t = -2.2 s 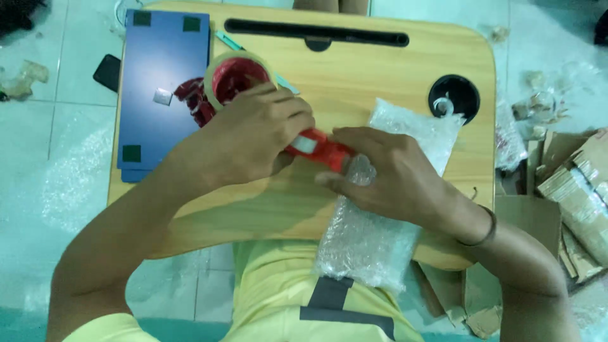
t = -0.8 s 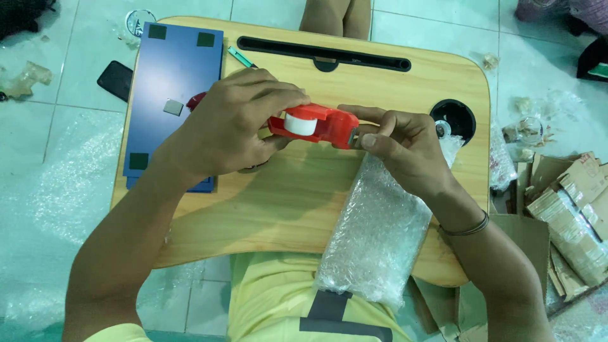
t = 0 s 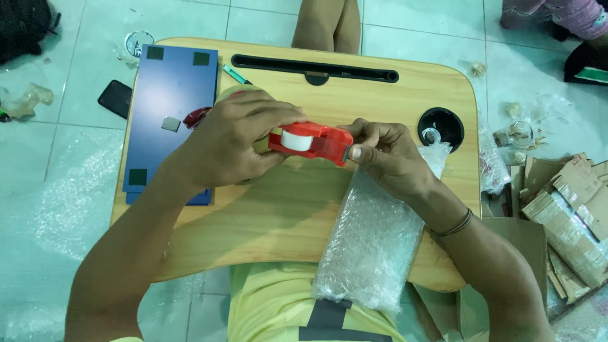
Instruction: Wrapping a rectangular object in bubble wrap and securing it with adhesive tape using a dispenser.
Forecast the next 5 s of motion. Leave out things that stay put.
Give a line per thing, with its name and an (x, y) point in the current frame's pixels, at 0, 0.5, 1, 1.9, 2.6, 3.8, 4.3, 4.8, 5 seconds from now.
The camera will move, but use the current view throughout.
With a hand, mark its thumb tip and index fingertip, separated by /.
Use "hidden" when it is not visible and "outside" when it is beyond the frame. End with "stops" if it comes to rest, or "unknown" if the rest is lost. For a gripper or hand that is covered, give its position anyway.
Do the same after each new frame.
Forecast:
red tape dispenser: (310, 143) (303, 141) (297, 179) stops
small piece of clear tape: hidden (345, 151) (367, 144) hidden (376, 112) (414, 158) (411, 159) hidden hidden
left hand: (281, 158)/(300, 117) (285, 162)/(296, 122) (287, 206)/(286, 168) (301, 169)/(306, 177) (374, 113)/(376, 110) (398, 176)/(406, 174) (389, 197)/(395, 182) (407, 177)/(413, 162) (398, 168)/(412, 150)
right hand: (356, 156)/(367, 158) (369, 151)/(384, 153) (383, 152)/(374, 151) (416, 123)/(422, 144) (412, 169)/(420, 144) (418, 174)/(420, 162) stops

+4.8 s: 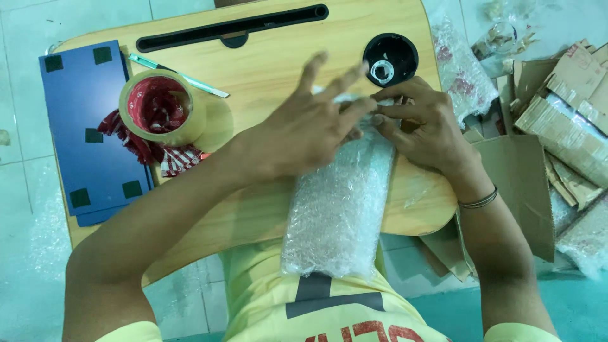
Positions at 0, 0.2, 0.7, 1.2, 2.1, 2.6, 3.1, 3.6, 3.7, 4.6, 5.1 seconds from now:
red tape dispenser: (204, 156) (204, 156) (204, 156) (204, 156) (204, 156) (204, 156) (239, 142) (234, 127) (227, 122) (213, 124) (222, 126)
bubble-wrapped rectangular package: (340, 185) (340, 184) (336, 182) (332, 182) (329, 181) (316, 178) (260, 210) stops
left hand: (357, 129)/(361, 108) (346, 120)/(360, 93) (342, 125)/(364, 91) (354, 114)/(350, 98) (273, 121)/(269, 88) (229, 195)/(207, 134) (227, 157)/(222, 125) (218, 135)/(218, 109) (218, 134)/(211, 105) (208, 144)/(186, 102) (209, 147)/(191, 108)
right hand: (378, 121)/(373, 110) (375, 119)/(372, 108) (371, 121)/(368, 105) (372, 116)/(367, 105) (373, 124)/(380, 105) (374, 114)/(382, 106) (269, 161)/(263, 118) (263, 138)/(277, 136) (268, 134)/(283, 134) (278, 128)/(289, 127) (281, 127)/(296, 127)

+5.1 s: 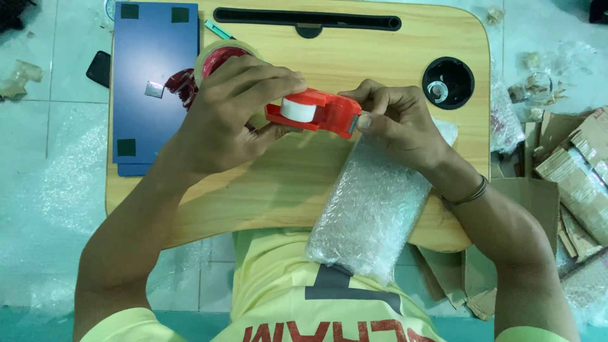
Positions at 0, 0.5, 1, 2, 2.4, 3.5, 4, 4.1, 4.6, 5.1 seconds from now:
red tape dispenser: (313, 112) (320, 118) (322, 119) (328, 149) stops
bubble-wrapped rectangular package: (378, 195) (378, 195) (378, 195) (378, 195) (378, 195) (410, 189) (404, 188) stops
small piece of clear tape: hidden hidden (370, 130) (349, 147) (347, 168) hidden hidden hidden hidden hidden
left hand: (289, 129)/(298, 88) (300, 131)/(304, 92) (310, 136)/(306, 96) (321, 148)/(335, 131) (334, 160)/(339, 165) (448, 136)/(454, 145) (437, 151)/(442, 152) (435, 152)/(441, 152) (436, 157)/(445, 153) (426, 178)/(418, 177)
right hand: (362, 127)/(377, 131) (373, 130)/(383, 131) (377, 131)/(392, 133) (365, 159)/(357, 147) (361, 178)/(341, 154) (453, 150)/(456, 146) (469, 150)/(460, 139) (472, 149)/(459, 141) (473, 149)/(462, 142) (467, 149)/(458, 141)

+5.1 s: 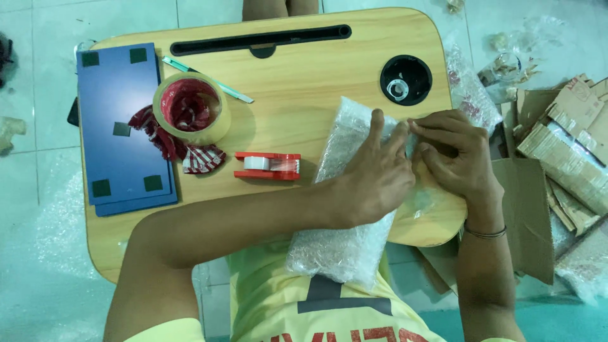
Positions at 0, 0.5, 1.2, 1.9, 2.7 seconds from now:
red tape dispenser: (267, 166) (267, 166) (267, 166) (267, 166) (222, 166)
bubble-wrapped rectangular package: (353, 193) (348, 193) (351, 193) (345, 186) (333, 162)
left hand: (390, 176)/(383, 175) (406, 132)/(396, 127) (396, 134)/(396, 109) (245, 163)/(249, 139) (226, 208)/(221, 167)
right hand: (422, 141)/(413, 134) (419, 151)/(410, 128) (394, 171)/(408, 126) (376, 199)/(363, 169) (374, 221)/(336, 131)

